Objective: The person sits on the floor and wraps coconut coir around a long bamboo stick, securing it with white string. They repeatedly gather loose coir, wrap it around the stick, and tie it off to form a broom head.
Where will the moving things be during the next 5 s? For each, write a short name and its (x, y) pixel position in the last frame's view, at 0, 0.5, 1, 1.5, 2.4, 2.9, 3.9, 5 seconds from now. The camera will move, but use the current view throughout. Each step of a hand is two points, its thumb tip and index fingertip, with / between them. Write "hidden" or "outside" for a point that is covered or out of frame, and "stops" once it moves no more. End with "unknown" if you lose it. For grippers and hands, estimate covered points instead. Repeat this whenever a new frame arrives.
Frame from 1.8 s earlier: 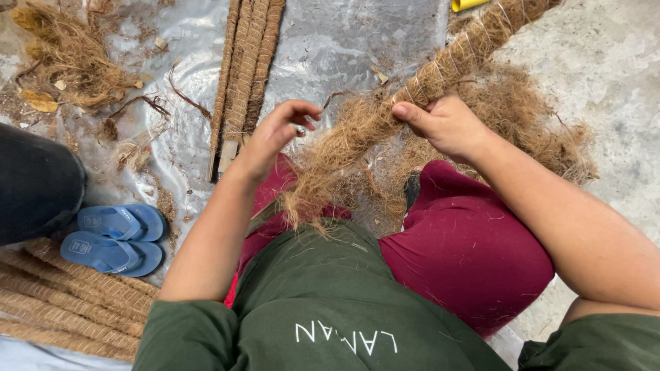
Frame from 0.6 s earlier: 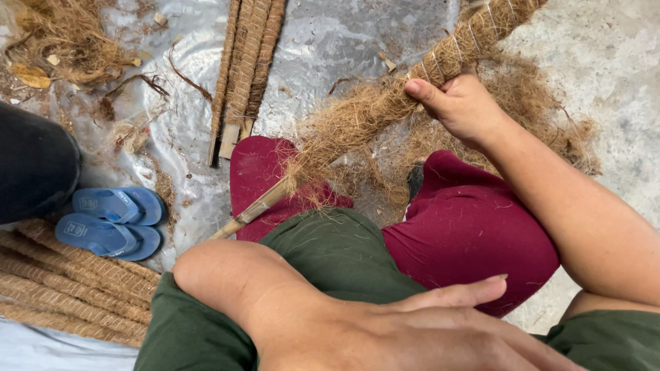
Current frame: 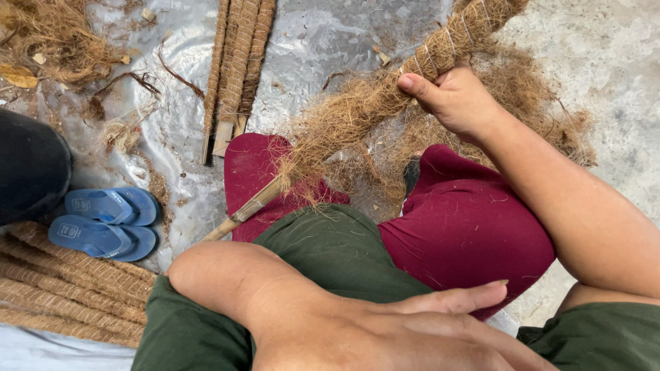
bamboo stick partly wrapped in coir: (390, 93) (444, 126) (460, 155) (455, 145) (472, 165) (482, 164) (477, 163) (486, 165)
thin coir-wrapped pole: (217, 57) (217, 57) (214, 35) (208, 37) (212, 48) stops
slim coir-wrapped pole: (228, 46) (228, 46) (228, 46) (228, 46) (228, 46) (226, 50) (232, 29) hidden
left hand: outside/(495, 366) (233, 58)/(224, 57) (221, 128)/(206, 123) (212, 120)/(195, 111) (244, 129)/(225, 122) (228, 128)/(224, 120) (247, 107)/(230, 107) (252, 123)/(243, 116)
right hand: (403, 83)/(437, 119) (461, 124)/(473, 136) (486, 151)/(479, 143) (483, 142)/(478, 131) (516, 161)/(509, 145) (532, 152)/(517, 142) (520, 157)/(509, 142) (530, 153)/(509, 142)

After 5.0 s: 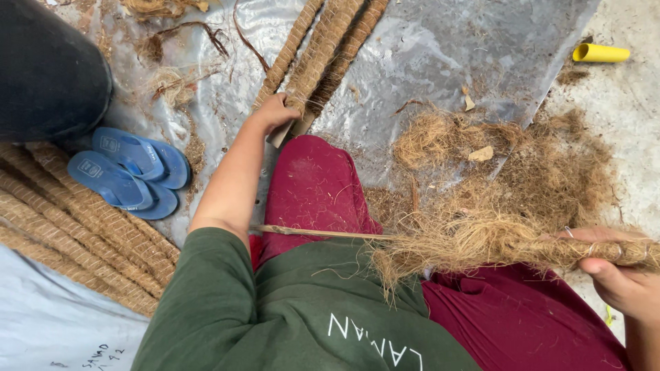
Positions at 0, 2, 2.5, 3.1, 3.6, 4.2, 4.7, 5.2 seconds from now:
bamboo stick partly wrapped in coir: (531, 250) hidden hidden (543, 157) (566, 303) (615, 329) (632, 342) (603, 320)
wide coir-wrapped pole: (324, 43) (332, 21) stops
finished coir-wrapped pole: hidden (90, 261) (94, 254) (185, 96) (653, 113) outside outside hidden
left hand: (306, 113)/(297, 100) (149, 274)/(111, 283) (123, 272)/(121, 275) (194, 119)/(178, 68) (637, 121)/outside outside outside outside

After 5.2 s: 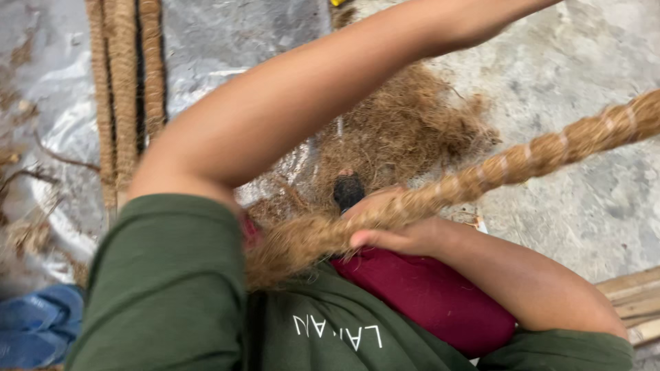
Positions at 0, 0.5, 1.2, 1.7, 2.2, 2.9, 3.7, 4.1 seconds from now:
bamboo stick partly wrapped in coir: (443, 194) (368, 136) (324, 128) (299, 137) (269, 131) (239, 138) (232, 138) (243, 148)
left hand: (562, 22)/outside (251, 191)/(234, 137) (300, 191)/(302, 150) (303, 211)/(271, 116) (266, 171)/(251, 142) (259, 211)/(220, 149) (233, 178)/(234, 155) (240, 194)/(256, 192)
right hand: (360, 244)/(351, 228) (372, 135)/(400, 161) (319, 117)/(350, 137) (304, 123)/(319, 136) (267, 128)/(295, 140) (253, 150)/(267, 151) (259, 153)/(289, 165) (242, 168)/(254, 153)

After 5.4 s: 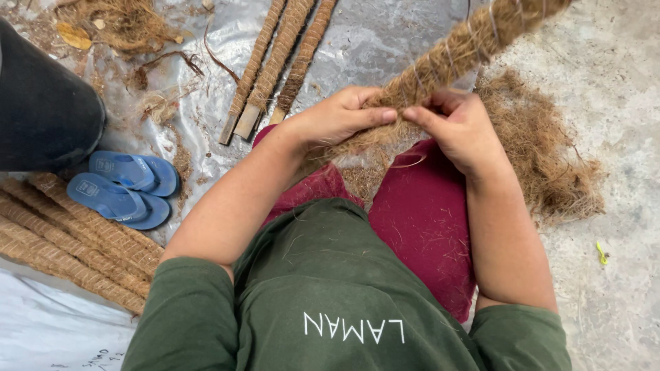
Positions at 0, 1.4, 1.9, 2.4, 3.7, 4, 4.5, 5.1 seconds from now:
bamboo stick partly wrapped in coir: (407, 91) (397, 89) (392, 55) (398, 65) (410, 95) stops
left hand: (394, 115)/(396, 120) (379, 115)/(375, 95) (378, 81)/(369, 84) (373, 82)/(389, 89) (367, 102)/(366, 88) (379, 158)/(353, 113) (372, 90)/(362, 85) (385, 109)/(380, 83)
right hand: (409, 115)/(420, 121) (418, 94)/(416, 94) (444, 81)/(440, 53) (402, 84)/(422, 96) (411, 121)/(404, 82) (407, 117)/(400, 81) stops

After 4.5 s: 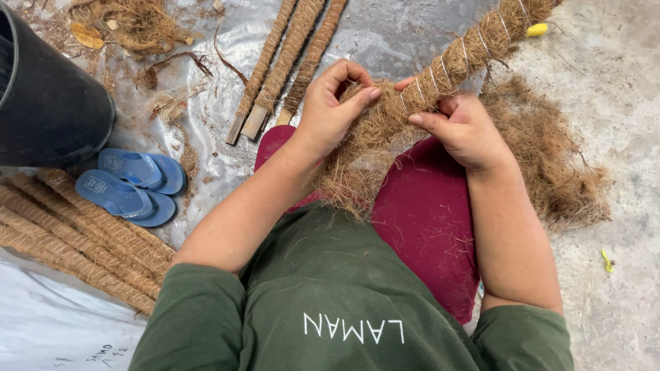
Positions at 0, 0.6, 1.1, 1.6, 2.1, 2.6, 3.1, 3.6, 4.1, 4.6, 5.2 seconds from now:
bamboo stick partly wrapped in coir: (418, 95) (418, 93) (414, 96) (412, 93) (395, 80) (404, 90) (415, 94) (400, 86) (393, 84) (412, 99) (387, 84)
left hand: (380, 93)/(370, 88) (393, 111)/(388, 86) (400, 137)/(387, 112) (390, 131)/(389, 88) (382, 114)/(374, 97) (397, 133)/(402, 115) (394, 132)/(398, 130) (382, 118)/(376, 112) (379, 114)/(388, 114) (376, 119)/(385, 140) (371, 109)/(365, 105)
right hand: (413, 122)/(407, 84) (412, 120)/(405, 86) (407, 122)/(400, 88) (406, 121)/(401, 88) (401, 119)/(411, 121) (397, 119)/(400, 108) (401, 114)/(404, 108) (390, 105)/(419, 117) (396, 112)/(401, 123) (395, 128)/(393, 98) (388, 109)/(400, 118)

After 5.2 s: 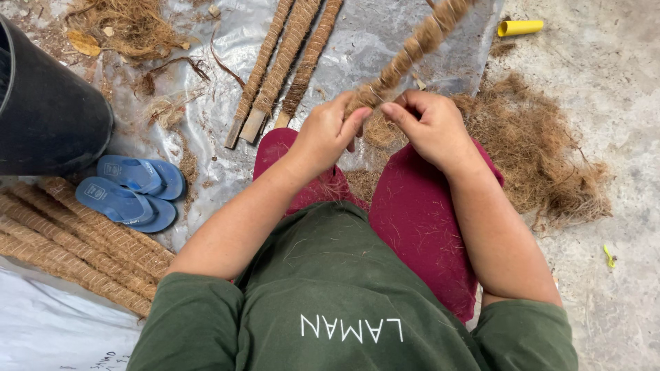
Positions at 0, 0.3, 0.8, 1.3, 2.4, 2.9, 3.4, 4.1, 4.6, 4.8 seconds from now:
bamboo stick partly wrapped in coir: (384, 85) (381, 80) (408, 98) (392, 84) (402, 99) (389, 87) (382, 83) (383, 97) (394, 101) (390, 93)
left hand: (368, 110)/(363, 106) (365, 101)/(368, 106) (371, 112)/(383, 138) (373, 116)/(368, 98) (373, 108)/(390, 119) (373, 117)/(369, 101) (373, 111)/(366, 97) (353, 104)/(374, 139) (370, 115)/(381, 117) (377, 133)/(364, 102)
right hand: (386, 110)/(398, 118) (389, 107)/(399, 127) (392, 126)/(387, 99) (393, 98)/(404, 100) (391, 124)/(391, 92) (401, 99)/(404, 86) (442, 72)/(442, 59) (383, 118)/(381, 112) (384, 121)/(394, 103) (381, 114)/(411, 120)

